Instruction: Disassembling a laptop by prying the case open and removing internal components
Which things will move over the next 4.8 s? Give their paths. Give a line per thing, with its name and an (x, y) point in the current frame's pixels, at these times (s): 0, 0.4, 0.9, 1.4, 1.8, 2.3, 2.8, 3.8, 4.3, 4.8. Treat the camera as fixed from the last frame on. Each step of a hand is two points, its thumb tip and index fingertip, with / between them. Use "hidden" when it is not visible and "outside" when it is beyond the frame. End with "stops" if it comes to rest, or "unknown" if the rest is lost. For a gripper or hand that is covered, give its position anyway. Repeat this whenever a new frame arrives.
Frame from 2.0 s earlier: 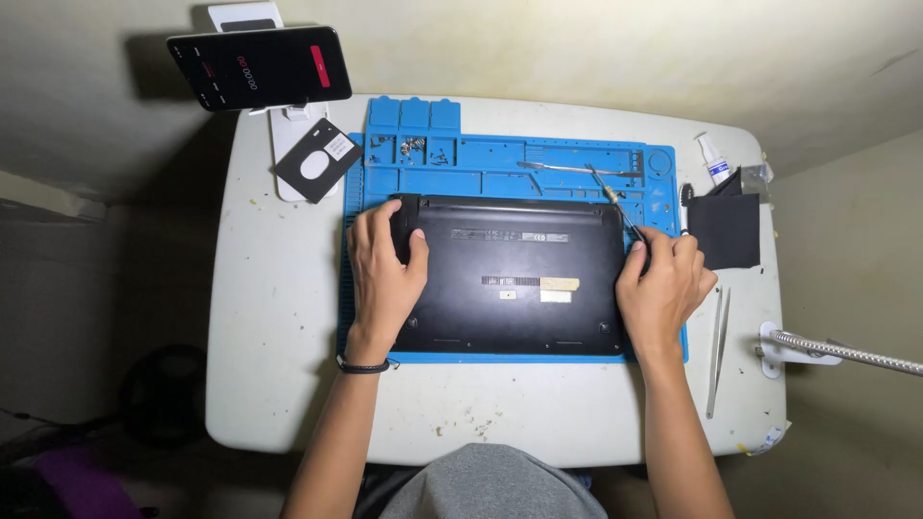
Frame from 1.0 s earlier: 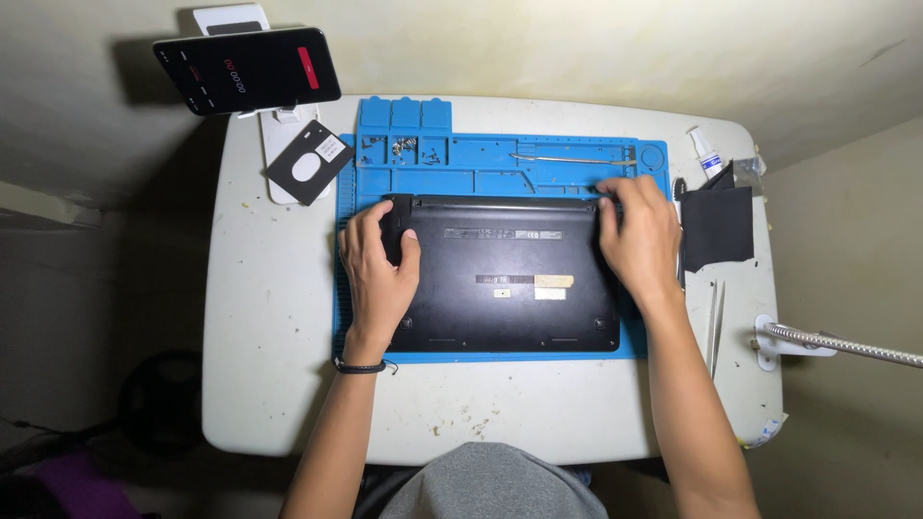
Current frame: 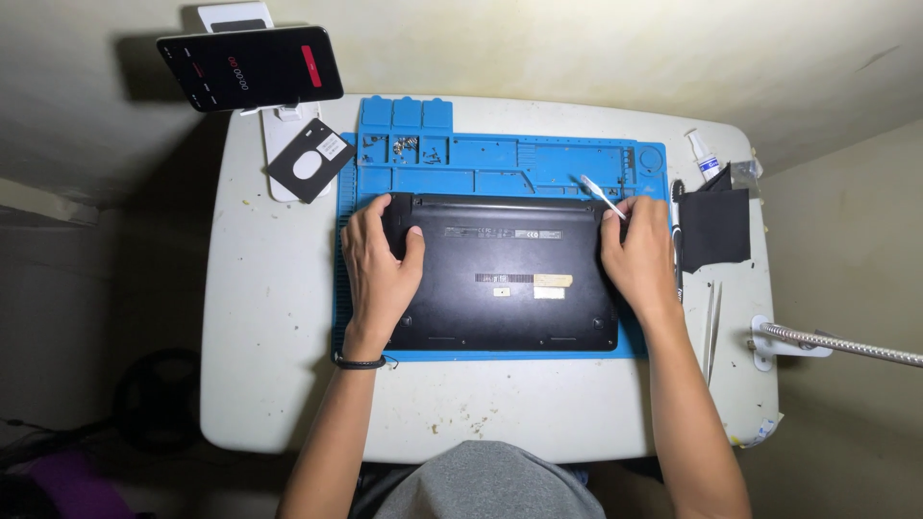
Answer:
black laptop: (499, 272) (499, 273) (504, 274) (525, 255) (526, 260) (523, 266) (502, 271) (504, 275) (515, 280) (519, 276)
flat metal pry tool: (620, 213) (613, 220) (635, 227) (706, 195) (719, 203) (621, 218) (550, 209) (546, 202) (524, 188) (569, 175)
left hand: (412, 231)/(389, 197) (418, 227)/(382, 192) (406, 223)/(379, 190) (397, 219)/(359, 175) (407, 237)/(365, 197) (396, 248)/(372, 218) (401, 253)/(371, 230) (414, 264)/(375, 240) (416, 268)/(389, 242) (443, 260)/(433, 233)
right hand: (611, 214)/(621, 216) (606, 219)/(617, 222) (623, 214)/(632, 218) (700, 207)/(701, 204) (708, 216)/(717, 210) (574, 211)/(562, 215) (510, 186)/(506, 203) (465, 207)/(478, 214) (464, 225)/(461, 225) (500, 212)/(498, 210)

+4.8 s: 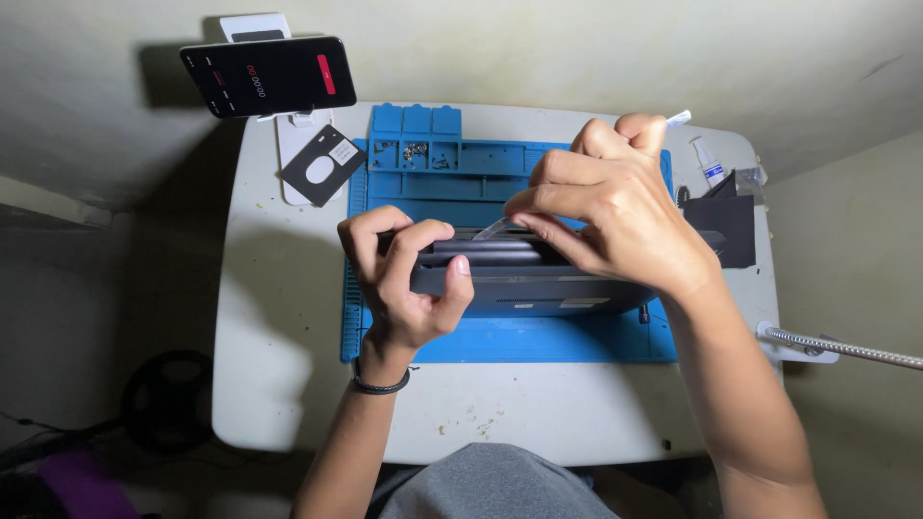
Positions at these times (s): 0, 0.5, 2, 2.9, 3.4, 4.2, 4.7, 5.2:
black laptop: (531, 274) (535, 278) (508, 282) (513, 291) (521, 282) (536, 288) (541, 285) (528, 295)
flat metal pry tool: (580, 176) (553, 176) (534, 182) (495, 171) (491, 161) (532, 221) (532, 246) (524, 193)
left hand: (457, 258)/(447, 232) (457, 263)/(447, 240) (448, 265)/(389, 239) (455, 264)/(383, 240) (455, 272)/(384, 247) (462, 272)/(395, 256) (472, 260)/(404, 263) (466, 267)/(406, 255)
right hand: (512, 212)/(510, 211) (488, 226)/(501, 240) (450, 195)/(467, 203) (427, 195)/(456, 219) (426, 225)/(432, 220) (460, 242)/(464, 257) (470, 254)/(471, 269) (431, 223)/(451, 232)

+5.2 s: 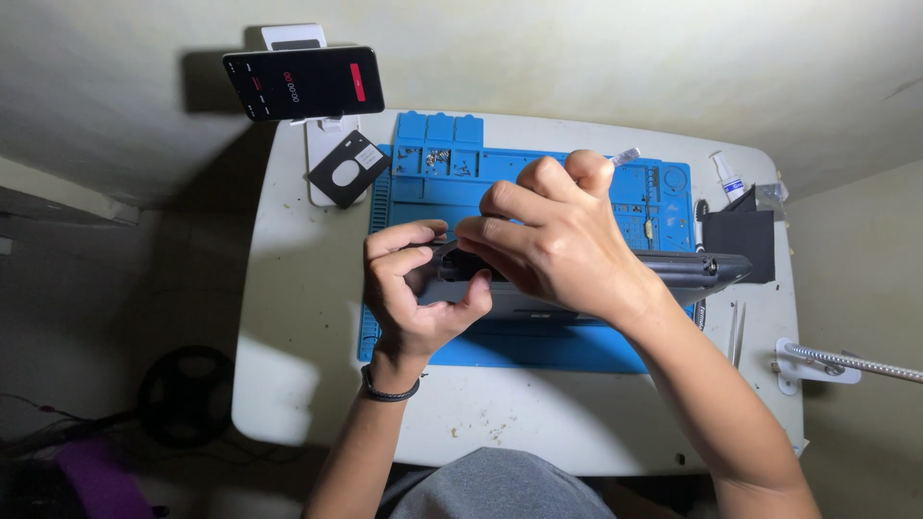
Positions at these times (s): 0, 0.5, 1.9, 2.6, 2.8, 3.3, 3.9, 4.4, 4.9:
flat metal pry tool: (548, 199) (607, 205) (607, 201) (622, 204) (627, 192) (624, 204) (627, 194) (642, 189) (622, 198)
left hand: (488, 269)/(431, 255) (486, 271)/(428, 251) (522, 277)/(469, 245) (524, 279)/(472, 249) (525, 281)/(472, 253) (534, 278)/(489, 245) stops
right hand: (458, 225)/(476, 235) (526, 226)/(530, 224) (530, 214)/(546, 232) (532, 224)/(547, 230) (539, 226)/(550, 232) (554, 214)/(569, 242) (539, 218)/(552, 224) (547, 210)/(562, 227) (531, 222)/(551, 244)

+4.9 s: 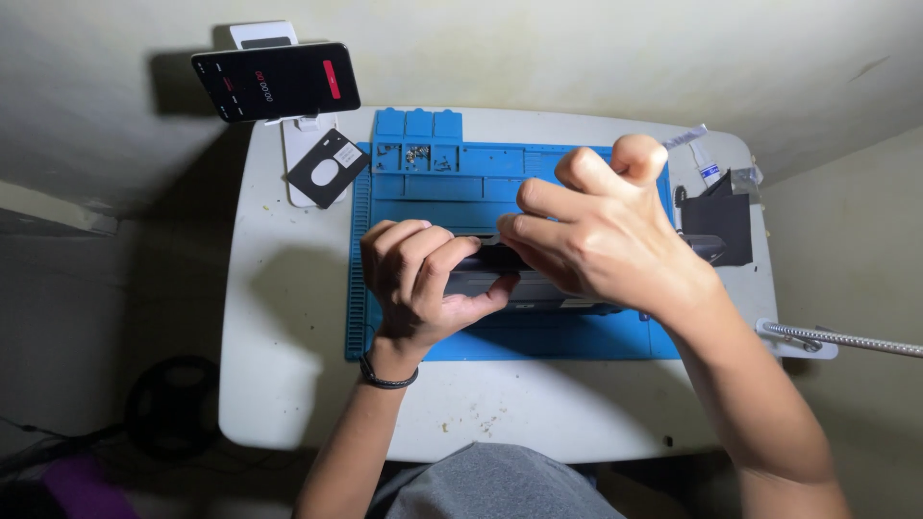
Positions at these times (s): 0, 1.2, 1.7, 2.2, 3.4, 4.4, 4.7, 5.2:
black laptop: (531, 281) (534, 279) (539, 279) (536, 274) (538, 276) (549, 270) stops
flat metal pry tool: (596, 185) (626, 185) (593, 176) (613, 169) (607, 170) (683, 179) (689, 188) (675, 186)
right hand: (508, 211)/(528, 233) (532, 207)/(560, 235) (522, 230)/(529, 235) (524, 209)/(545, 218) (534, 220)/(544, 233) (588, 205)/(595, 214) (581, 205)/(598, 220) (571, 206)/(595, 227)

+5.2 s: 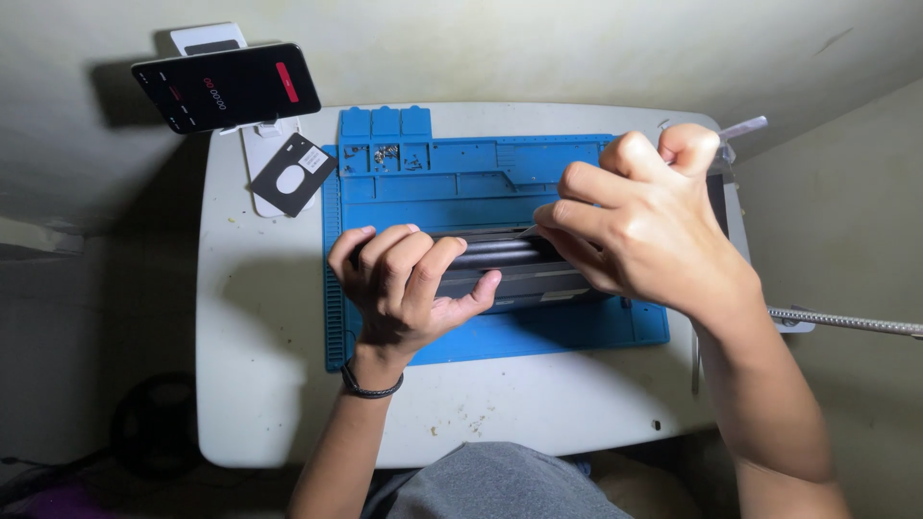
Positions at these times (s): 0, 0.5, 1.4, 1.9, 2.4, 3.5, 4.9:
black laptop: (521, 270) (520, 274) (519, 274) (523, 270) (511, 276) (499, 259) (576, 235)
flat metal pry tool: (642, 179) (599, 173) (669, 173) (665, 168) (627, 184) (636, 167) hidden
left hand: (497, 270)/(455, 242) (495, 276)/(451, 249) (497, 271)/(453, 243) (496, 271)/(452, 243) (470, 280)/(454, 248) (346, 243)/(383, 211) (658, 207)/(581, 204)
right hand: (539, 205)/(565, 224) (527, 225)/(540, 241) (564, 189)/(581, 215) (574, 204)/(583, 211) (543, 219)/(547, 222) (567, 174)/(562, 188) (601, 239)/(576, 253)

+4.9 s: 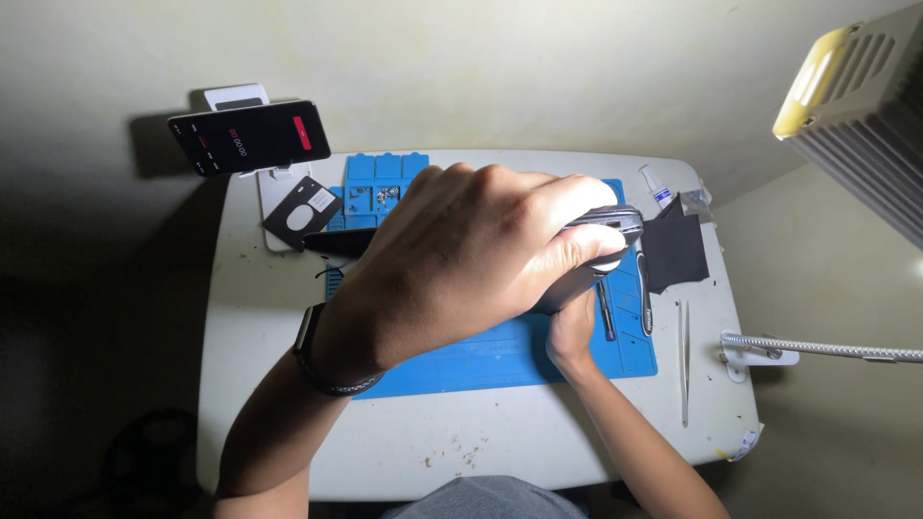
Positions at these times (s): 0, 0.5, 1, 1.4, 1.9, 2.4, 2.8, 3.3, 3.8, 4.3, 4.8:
black laptop: (555, 267) (524, 257) (543, 259) (531, 256) (501, 258) (493, 258) (497, 255) (493, 251) stops
flat metal pry tool: hidden hidden (712, 253) (680, 219) (633, 217) (665, 215) (676, 215) (676, 206) (688, 208) (682, 223) (665, 212)
left hand: (606, 236)/(543, 234) (486, 229)/(514, 204) (489, 222)/(521, 213) (472, 203)/(484, 208) (424, 175)/(425, 189) (423, 194)/(437, 199) (427, 200)/(438, 205) (427, 195)/(430, 201) (427, 200)/(434, 211) (427, 201)/(431, 215) (418, 213)/(426, 205)
right hand: (585, 273)/(563, 286) (609, 248)/(600, 233) (708, 250)/(687, 235) (639, 223)/(620, 211) (613, 201)/(605, 194) (653, 187)/(598, 200) (642, 188)/(601, 206) (647, 184)/(609, 200) (650, 185)/(592, 215) (631, 198)/(602, 202) (612, 201)/(593, 194)

